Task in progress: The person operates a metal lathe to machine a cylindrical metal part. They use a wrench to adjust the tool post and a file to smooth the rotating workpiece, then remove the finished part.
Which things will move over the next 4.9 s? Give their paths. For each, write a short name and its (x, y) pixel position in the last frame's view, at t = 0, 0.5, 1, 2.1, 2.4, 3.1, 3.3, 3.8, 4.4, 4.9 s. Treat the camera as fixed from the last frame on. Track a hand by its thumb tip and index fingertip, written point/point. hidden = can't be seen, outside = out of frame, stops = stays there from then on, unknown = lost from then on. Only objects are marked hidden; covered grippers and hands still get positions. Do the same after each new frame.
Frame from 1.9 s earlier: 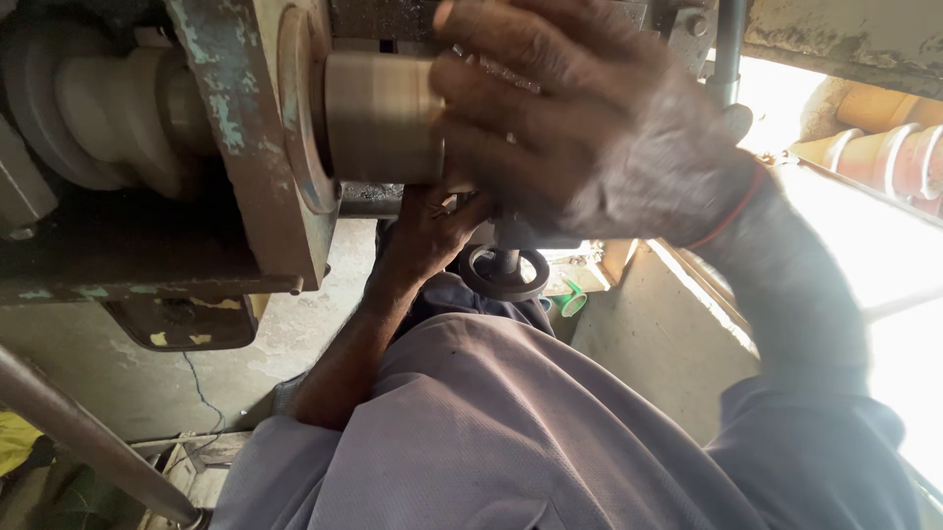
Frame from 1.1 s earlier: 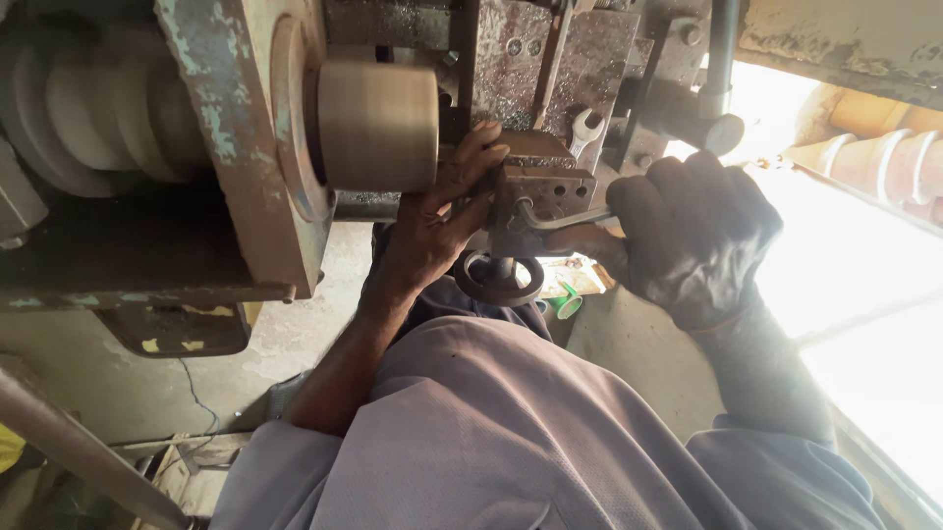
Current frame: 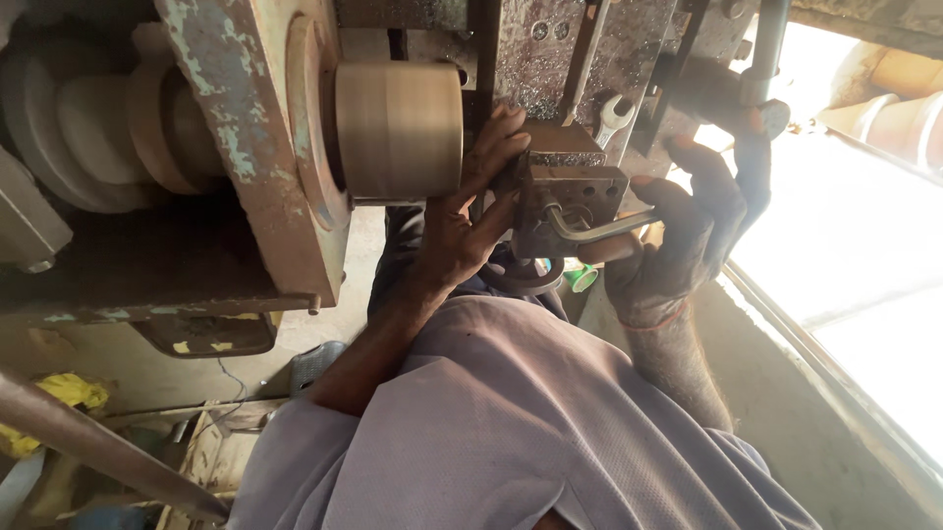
L-shaped steel hex key: (607, 230) (608, 230) (604, 214) (617, 200) (614, 196) (615, 213) (603, 225) (605, 236) (606, 236) (615, 238)
right hand: (591, 242)/(649, 176) (636, 258)/(663, 199) (737, 187)/(715, 177) (736, 71)/(671, 115) (681, 84)/(642, 116) (647, 158)/(626, 162) (599, 226)/(614, 198) (573, 239)/(625, 210) (565, 235)/(627, 219) (558, 251)/(623, 225)

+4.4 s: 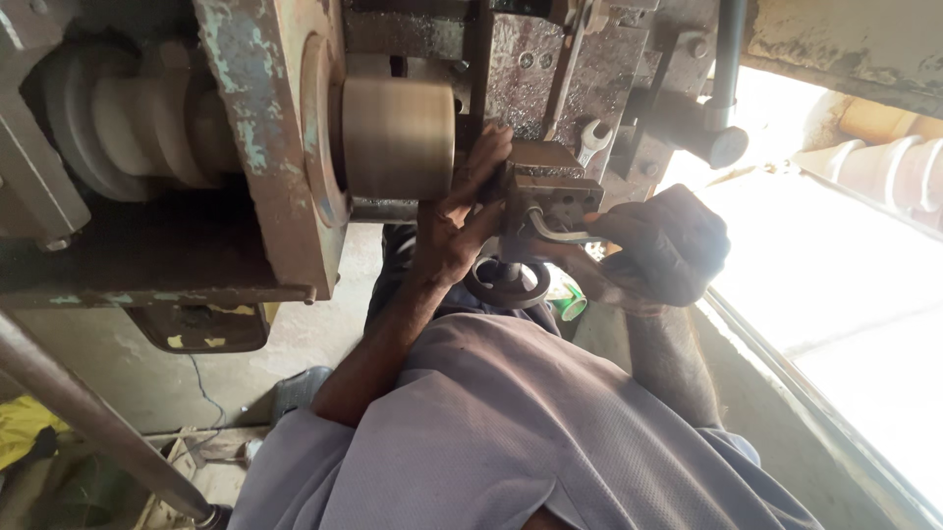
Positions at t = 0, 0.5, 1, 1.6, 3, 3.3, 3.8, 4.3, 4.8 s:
L-shaped steel hex key: (578, 237) (581, 224) (579, 188) (573, 97) hidden hidden hidden (611, 220) hidden
silver hex bolt: (512, 232) (512, 232) (512, 232) (512, 232) (512, 232) (512, 232) (512, 232) (494, 217) (493, 248)
left hand: (500, 212)/(507, 150) (508, 197)/(513, 147) (500, 175)/(514, 124) (433, 344)/(435, 310) (398, 403)/(394, 371) (414, 390)/(410, 357) (454, 309)/(436, 263) (508, 226)/(482, 203) (501, 260)/(484, 243)
right hand: (541, 235)/(596, 222) (532, 246)/(590, 224) (539, 228)/(604, 200) (547, 130)/(593, 105) (679, 105)/(701, 107) (695, 105)/(688, 107) (589, 226)/(597, 216) (539, 236)/(565, 219) (534, 225)/(566, 214)

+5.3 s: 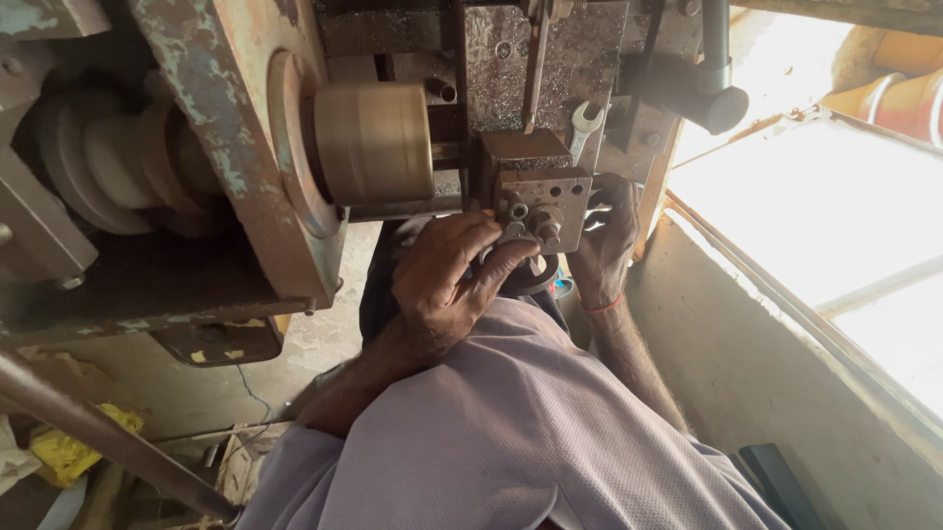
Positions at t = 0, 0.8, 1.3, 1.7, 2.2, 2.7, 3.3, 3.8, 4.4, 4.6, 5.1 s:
silver open-ended wrench: (578, 147) (578, 147) (599, 161) (586, 277) (545, 276) (539, 289) (533, 286) (493, 290) (429, 329) (485, 309) (531, 284)
silver hex bolt: (516, 230) (510, 223) (510, 215) (514, 173) (514, 189) (513, 203) (513, 210) (505, 227) (491, 231) (491, 231) (504, 226)
left hand: (529, 252)/(497, 226) (524, 238)/(504, 214) (519, 228)/(501, 212) (479, 204)/(478, 158) (498, 192)/(493, 130) (503, 191)/(497, 127) (503, 189)/(502, 134) (496, 192)/(494, 137) (476, 207)/(480, 122) (476, 197)/(485, 135) (495, 185)/(496, 128)
right hand: (550, 200)/(586, 181) (570, 200)/(587, 183) (595, 195)/(605, 167) (597, 283)/(572, 284) (552, 289)/(529, 280) (547, 301)/(514, 287) (536, 285)/(506, 293) (461, 291)/(470, 319) (407, 329)/(407, 345) (481, 304)/(476, 323) (529, 268)/(517, 290)

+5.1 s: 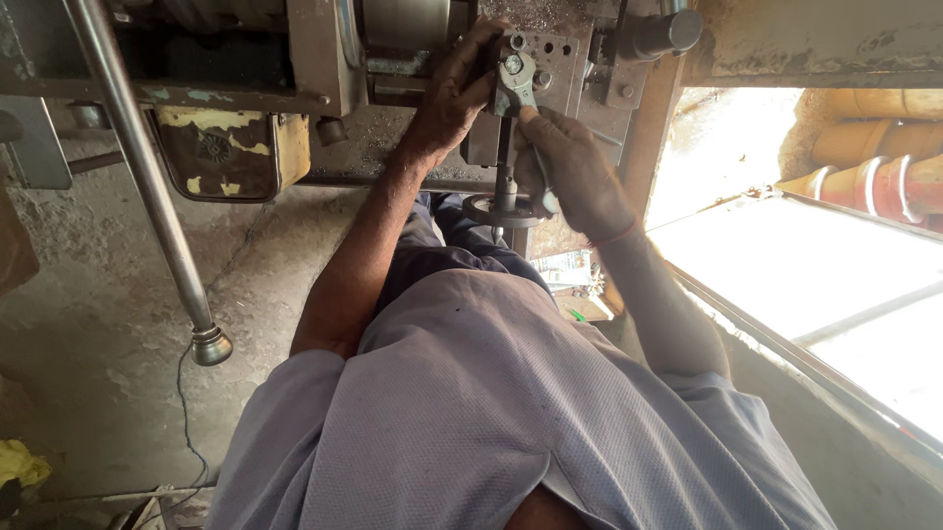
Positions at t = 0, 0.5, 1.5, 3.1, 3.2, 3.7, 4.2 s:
silver open-ended wrench: (533, 135) (509, 137) (473, 135) hidden hidden hidden (534, 179)
long steel lever with flared knob: (140, 155) (140, 155) (140, 155) (172, 122) (178, 131) (197, 155) (167, 136)
steel feed lever with round hub: hidden hidden hidden hidden outside outside (715, 143)
silver hex bolt: (514, 65) (513, 66) (495, 67) (456, 72) stops
left hand: (502, 76)/(506, 22) (504, 76)/(509, 30) (485, 76)/(487, 21) (238, 244)/(225, 249) (243, 252)/(238, 262) (253, 262)/(239, 264) (271, 274)/(194, 225)
right hand: (534, 106)/(521, 141) (519, 111)/(490, 139) (494, 119)/(456, 143) unknown

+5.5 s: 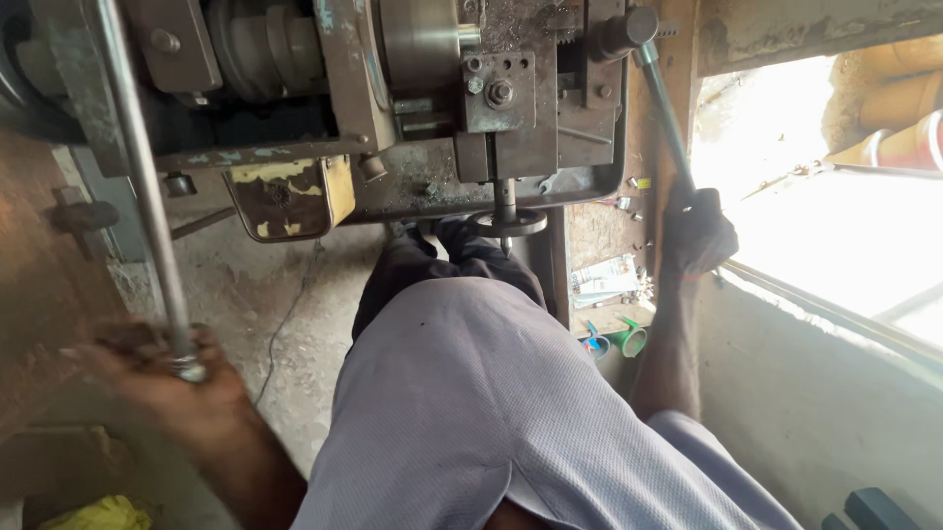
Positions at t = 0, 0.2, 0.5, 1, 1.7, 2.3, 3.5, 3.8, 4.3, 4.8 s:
long steel lever with flared knob: (139, 155) (91, 152) (70, 161) (64, 137) (22, 153) (10, 156) (19, 172) (22, 176) (16, 171) (15, 164)
steel feed lever with round hub: (676, 144) (682, 138) (685, 143) (672, 151) (662, 164) stops
round metal handwheel: (507, 222) (507, 222) (507, 222) (507, 222) (512, 222) (507, 213) (500, 192) stops
left hand: (70, 361)/(114, 339) (20, 402)/(32, 356) (8, 420)/(27, 364) (38, 353)/outside outside outside outside outside outside outside
right hand: (679, 177)/(688, 208) (690, 171)/(696, 202) (695, 166)/(700, 195) (662, 172)/(689, 169) (488, 234)/(497, 230) (464, 252)/(455, 256) (518, 219)/(493, 242) (550, 217)/(509, 232) (566, 214)/(519, 239) (575, 206)/(533, 239)

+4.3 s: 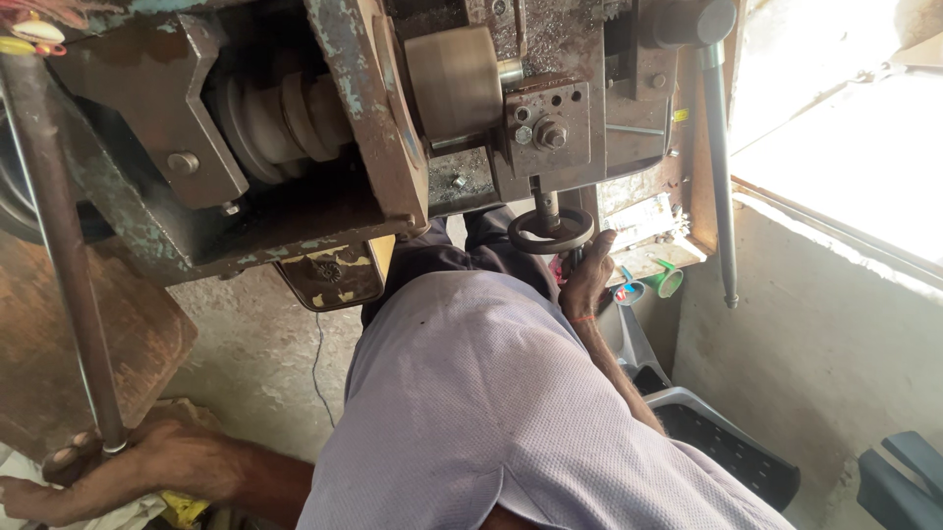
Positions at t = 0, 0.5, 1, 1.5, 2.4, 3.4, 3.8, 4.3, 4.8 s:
left hand: (21, 495)/(35, 463) (15, 490)/(46, 464) (9, 491)/(38, 463) (28, 494)/(22, 466) (16, 506)/(21, 465) (18, 499)/(42, 460) (39, 492)/(35, 460) (59, 496)/(29, 466) (19, 501)/(60, 458)
right hand: (617, 235)/(565, 256) (626, 225)/(579, 253) (540, 234)/(536, 227) (553, 241)/(551, 234) (520, 248)/(521, 244) (620, 227)/(571, 244) (622, 222)/(578, 247) (625, 215)/(578, 227) (560, 234)/(551, 232)

